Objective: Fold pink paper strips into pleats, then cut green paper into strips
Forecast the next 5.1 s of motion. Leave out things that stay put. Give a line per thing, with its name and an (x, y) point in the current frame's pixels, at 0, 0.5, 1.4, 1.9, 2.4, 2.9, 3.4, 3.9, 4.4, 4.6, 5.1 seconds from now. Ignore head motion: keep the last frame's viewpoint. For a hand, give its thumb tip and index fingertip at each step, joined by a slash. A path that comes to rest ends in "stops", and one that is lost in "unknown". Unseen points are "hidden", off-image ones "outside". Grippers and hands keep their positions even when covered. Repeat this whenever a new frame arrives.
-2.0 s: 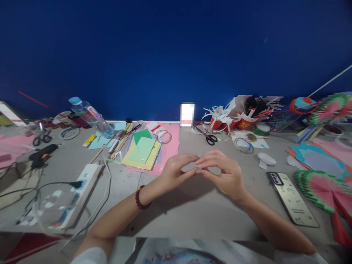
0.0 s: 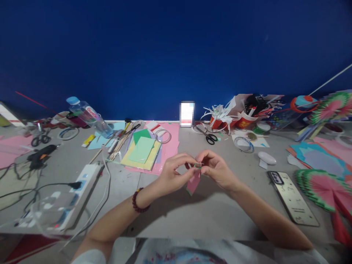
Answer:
pink pleated paper with green edges: (194, 180) (195, 182) (196, 173) (193, 176) (195, 169) (197, 168) (190, 176) (188, 180) (201, 148) (198, 145) (182, 146)
left hand: (197, 168)/(199, 168) (197, 169)/(200, 168) (198, 168)/(202, 165) (198, 166)/(197, 164) (197, 167)/(200, 167) (196, 166)/(200, 168) (201, 164)/(204, 166) (200, 167)/(203, 163) (185, 159)/(189, 151) (189, 160)/(185, 141) (176, 145)/(169, 130)
right hand: (200, 171)/(199, 163) (200, 169)/(199, 165) (200, 165)/(202, 165) (199, 165)/(201, 163) (199, 168)/(202, 166) (199, 170)/(199, 166) (203, 155)/(203, 155) (199, 156)/(199, 154) (223, 134)/(223, 134) (222, 136)/(222, 135) (191, 162)/(188, 158)

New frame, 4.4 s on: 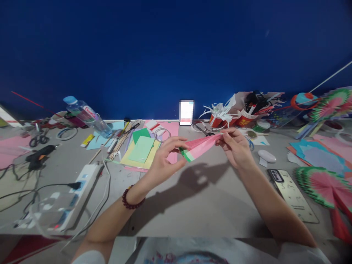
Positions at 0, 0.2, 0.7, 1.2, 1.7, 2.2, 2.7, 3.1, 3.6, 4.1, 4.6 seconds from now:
pink pleated paper with green edges: (201, 147) (198, 144) (181, 145) (179, 155) (187, 155) (186, 157) (189, 155) (190, 157) (190, 158) (193, 158) (194, 156)
left hand: (185, 158)/(189, 150) (189, 159)/(185, 140) (176, 144)/(169, 129) (175, 145)/(168, 138) (186, 158)/(180, 157) (186, 159)/(185, 159) (185, 159)/(190, 157) (184, 159)/(192, 157) (183, 160)/(191, 159) (186, 162)/(195, 160) (188, 163)/(198, 157)
right hand: (223, 133)/(223, 133) (222, 135)/(222, 134) (191, 161)/(188, 157) (183, 169)/(183, 167) (194, 160)/(191, 150) (190, 159)/(187, 155) (193, 156)/(192, 156) (193, 158)/(193, 157) (194, 159)/(195, 158) (194, 158)/(197, 158) (194, 157)/(197, 154)

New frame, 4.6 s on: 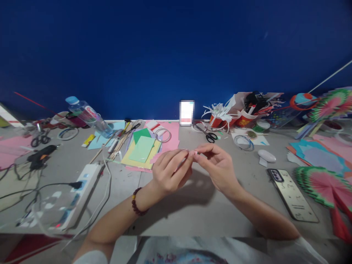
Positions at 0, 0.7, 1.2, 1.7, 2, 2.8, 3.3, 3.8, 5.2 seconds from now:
pink pleated paper with green edges: (194, 155) (190, 156) (190, 157) (190, 158) (191, 158) (181, 174) (181, 174) (181, 173) (190, 161)
left hand: (188, 162)/(199, 156) (191, 159)/(194, 159) (190, 159)/(194, 158) (193, 160)/(195, 160) (195, 160)/(197, 159) (197, 159)/(198, 161) (198, 161)/(198, 160) (198, 161)/(199, 160) (194, 163)/(195, 167)
right hand: (195, 156)/(197, 153) (194, 155)/(192, 154) (193, 163)/(193, 155) (193, 159)/(191, 156) (194, 154)/(192, 155) (194, 151)/(193, 154) (193, 156)/(192, 153) (194, 153)/(193, 154) (198, 148)/(201, 150)

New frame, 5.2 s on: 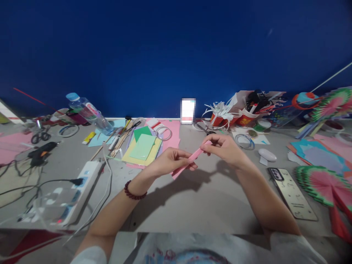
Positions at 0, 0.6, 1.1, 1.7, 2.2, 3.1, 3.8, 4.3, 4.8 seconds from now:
pink pleated paper with green edges: (191, 158) (195, 153) (198, 147) (194, 144) (197, 153) stops
left hand: (196, 160)/(197, 164) (196, 160)/(196, 165) (190, 159)/(190, 158) (179, 146)/(181, 147) (188, 158)/(191, 156) (193, 171)/(194, 160) (194, 171)/(195, 159) (193, 172)/(193, 163) (193, 169)/(193, 163)
right hand: (200, 146)/(202, 147) (203, 142)/(205, 144) (206, 136)/(208, 139) (205, 142)/(205, 144) (206, 153)/(203, 155) (203, 165)/(200, 156) (203, 167)/(197, 156) (207, 164)/(201, 155) (208, 163)/(202, 155)

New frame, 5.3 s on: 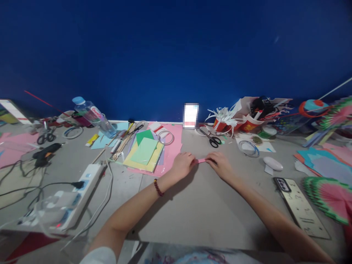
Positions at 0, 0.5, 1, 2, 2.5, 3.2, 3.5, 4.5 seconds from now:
pink pleated paper with green edges: (201, 161) (201, 161) (200, 158) (198, 163) (197, 166) (188, 148) (187, 145) (196, 161)
left hand: (195, 161)/(194, 162) (194, 166)/(195, 163) (199, 159)/(204, 159) (196, 160)/(201, 161) (198, 163)/(202, 161) (181, 139)/(181, 140) (177, 137)/(177, 135) (197, 161)/(199, 162)
right hand: (206, 160)/(205, 160) (208, 158)/(208, 159) (199, 158)/(198, 156) (201, 161)/(195, 157) (202, 160)/(196, 161) (193, 160)/(188, 154) (198, 155)/(193, 153) (193, 164)/(194, 158)

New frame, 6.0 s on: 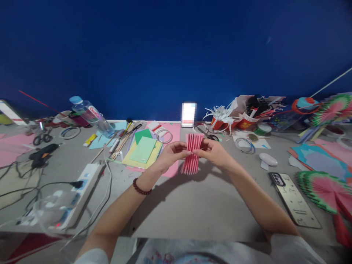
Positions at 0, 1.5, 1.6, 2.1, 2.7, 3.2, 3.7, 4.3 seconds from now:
pink pleated paper with green edges: (193, 154) (188, 150) (188, 150) (187, 150) (188, 151) (188, 153) (194, 169) (198, 156)
left hand: (192, 153)/(189, 149) (192, 153)/(187, 140) (192, 152)/(187, 140) (194, 154)/(189, 142) (194, 154)/(188, 142) (192, 156)/(193, 140) (191, 172)/(194, 172) (193, 153)/(192, 149)
right hand: (192, 150)/(190, 145) (192, 148)/(187, 142) (192, 148)/(187, 141) (192, 149)/(189, 143) (193, 148)/(187, 140) (200, 139)/(192, 137) (201, 152)/(190, 150) (196, 143)/(197, 143)

